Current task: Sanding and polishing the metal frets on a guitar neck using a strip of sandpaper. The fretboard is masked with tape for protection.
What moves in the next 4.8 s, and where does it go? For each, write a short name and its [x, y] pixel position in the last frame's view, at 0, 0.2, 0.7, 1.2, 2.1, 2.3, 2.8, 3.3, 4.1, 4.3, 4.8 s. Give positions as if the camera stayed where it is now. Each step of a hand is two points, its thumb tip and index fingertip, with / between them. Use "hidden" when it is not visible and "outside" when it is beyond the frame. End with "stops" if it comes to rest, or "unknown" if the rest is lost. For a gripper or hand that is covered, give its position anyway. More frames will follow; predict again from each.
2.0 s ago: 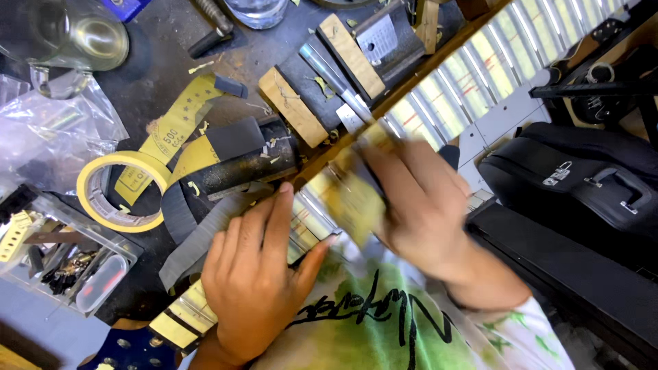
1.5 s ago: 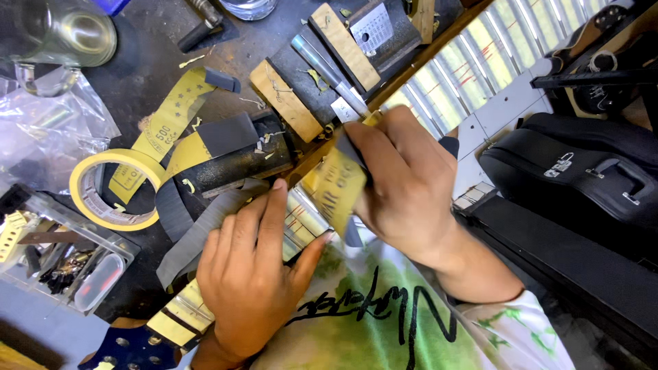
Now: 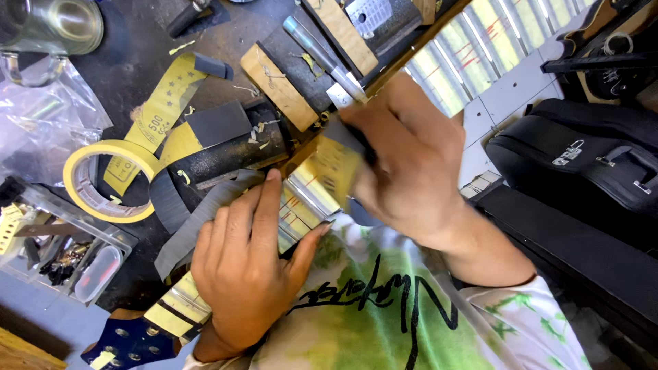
yellow-backed sandpaper strip: [334, 164] [398, 216] [398, 210] [361, 183] [389, 208] [323, 151] [429, 213] [415, 241] [453, 304] [442, 302] [454, 308]
taped guitar neck with blue headstock: [360, 146] [365, 147] [366, 144] [360, 144] [360, 143] [363, 141] [370, 133] [365, 134] [346, 161] stops
left hand: [328, 225]/[276, 173] [328, 225]/[279, 176] [327, 223]/[279, 177] [327, 227]/[276, 175] [327, 230]/[275, 177] [325, 231]/[279, 174] [339, 213]/[279, 161] [337, 215]/[276, 166] [393, 299]/[388, 282] [389, 294]/[378, 278] [388, 317]/[382, 285]
right hand: [335, 123]/[345, 123] [373, 208]/[389, 177] [371, 194]/[390, 163] [338, 185]/[368, 140] [370, 191]/[385, 160] [361, 114]/[355, 127] [412, 190]/[418, 183] [392, 220]/[396, 207] [401, 289]/[405, 267] [396, 304]/[395, 269] [397, 289]/[397, 270]

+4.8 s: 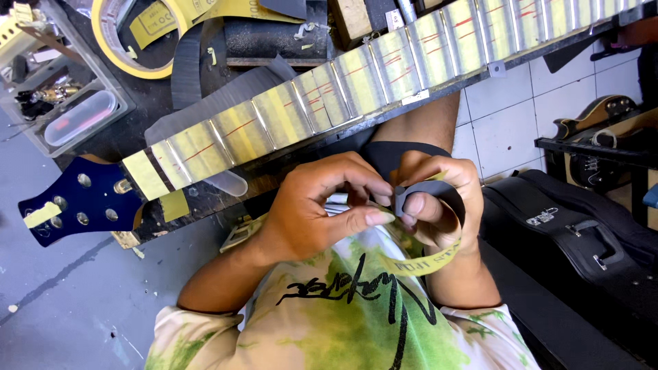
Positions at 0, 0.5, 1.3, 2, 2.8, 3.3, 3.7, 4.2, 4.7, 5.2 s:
yellow-backed sandpaper strip: [452, 228] [399, 226] [394, 156] [376, 144] [386, 131] [379, 120] [384, 135] [365, 96] [347, 76] [347, 80]
left hand: [388, 216]/[388, 190] [369, 184]/[371, 188] [309, 100]/[288, 77] [301, 99]/[284, 72] [302, 101]/[284, 78] [304, 101]/[283, 78] [305, 100]/[284, 78] [305, 97]/[286, 74] stops
right hand: [398, 204]/[400, 195] [377, 201]/[377, 186] [387, 110]/[403, 97] [365, 114]/[390, 92] [372, 98]/[391, 88] [350, 124]/[386, 83] [366, 105]/[394, 90] [335, 73]/[379, 55] [367, 34]/[375, 30] [374, 51]/[375, 26]

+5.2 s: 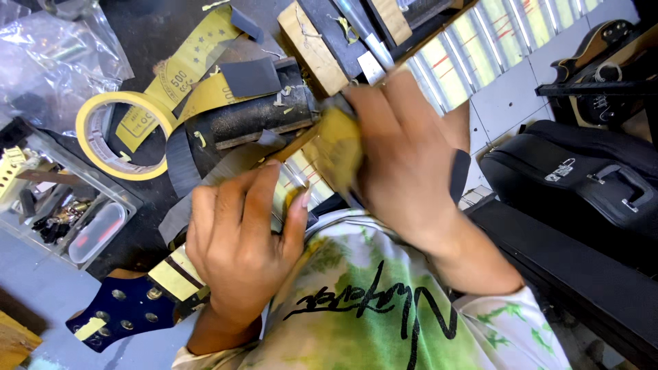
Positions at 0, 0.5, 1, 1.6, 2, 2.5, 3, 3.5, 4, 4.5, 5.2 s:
yellow-backed sandpaper strip: [336, 147] [373, 192] [394, 212] [380, 191] [388, 204] [425, 227] [397, 209] [385, 201] [350, 170] [338, 146] [403, 215]
right hand: [355, 112]/[350, 93] [346, 185]/[374, 143] [372, 182]/[386, 167] [359, 159]/[381, 135] [372, 166]/[386, 149] [379, 238]/[409, 182] [379, 167]/[389, 150] [364, 173]/[386, 151] [329, 150]/[360, 125] [352, 99]/[345, 94] [375, 206]/[397, 178]

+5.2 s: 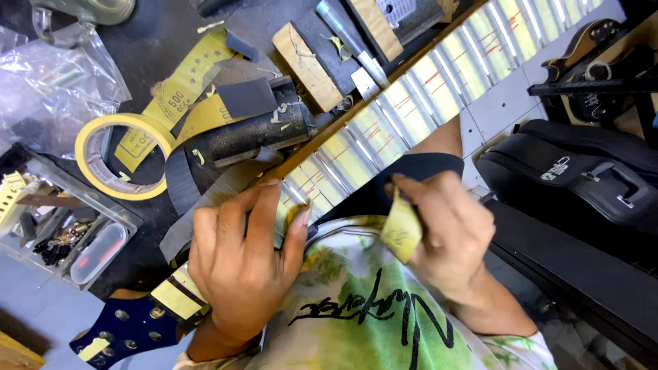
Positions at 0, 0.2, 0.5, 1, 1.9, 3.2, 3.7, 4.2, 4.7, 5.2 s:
yellow-backed sandpaper strip: [400, 226] [405, 215] [390, 217] [378, 205] [401, 232] [451, 297] [414, 297] [384, 337] [371, 247] [323, 201]
left hand: [308, 210]/[277, 186] [302, 205]/[276, 183] [301, 203]/[276, 187] [302, 203]/[275, 186] [305, 211]/[276, 186] [402, 282]/[387, 268] [379, 275]/[382, 275] [339, 322]/[345, 313] [257, 242]/[232, 209] [259, 245]/[233, 211]
right hand: [373, 219]/[393, 190] [380, 183]/[398, 163] [372, 185]/[390, 166] [357, 197]/[373, 160] [374, 221]/[390, 196] [401, 293]/[394, 255] [393, 278]/[384, 258] [356, 318]/[342, 294] [347, 201]/[357, 187] [310, 167]/[327, 160]

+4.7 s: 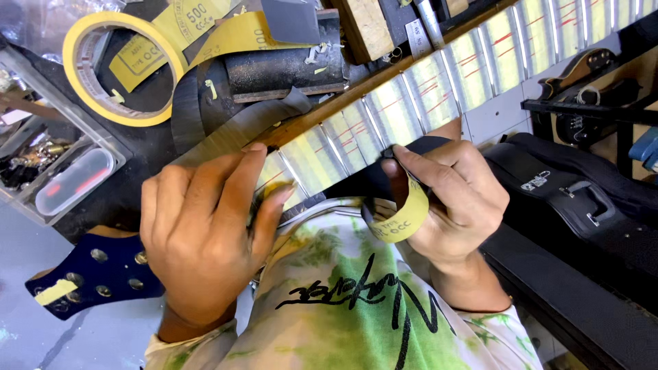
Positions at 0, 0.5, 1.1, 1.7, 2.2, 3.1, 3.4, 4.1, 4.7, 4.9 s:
yellow-backed sandpaper strip: [405, 216] [362, 159] [349, 140] [381, 196] [390, 208] [388, 203] [372, 180] [339, 140] [389, 205] [415, 231]
right hand: [386, 164]/[401, 150] [356, 118]/[374, 115] [354, 86]/[368, 88] [358, 193]/[388, 145] [380, 168]/[396, 150] [372, 185]/[394, 151] [348, 180]/[382, 132] [350, 88]/[360, 93] [368, 190]/[392, 156] [392, 187]/[414, 173]

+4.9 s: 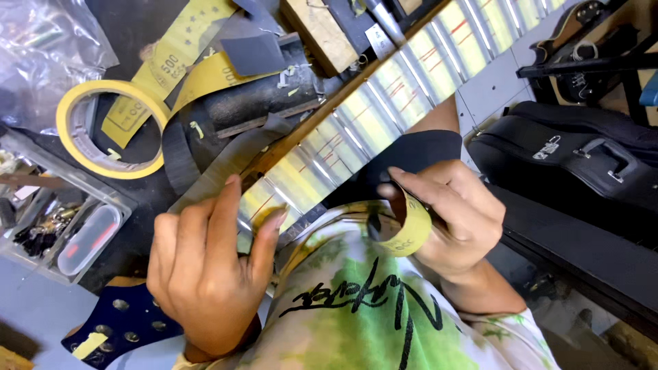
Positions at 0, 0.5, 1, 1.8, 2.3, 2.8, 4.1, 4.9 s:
yellow-backed sandpaper strip: [409, 228] [390, 215] [370, 201] [352, 188] [375, 204] [370, 199] [350, 181] [393, 208]
right hand: [379, 189]/[397, 171] [371, 162]/[375, 154] [347, 174]/[364, 146] [329, 194]/[356, 135] [357, 173]/[371, 150] [340, 189]/[367, 149] [346, 149]/[353, 132] [368, 169]/[386, 151]

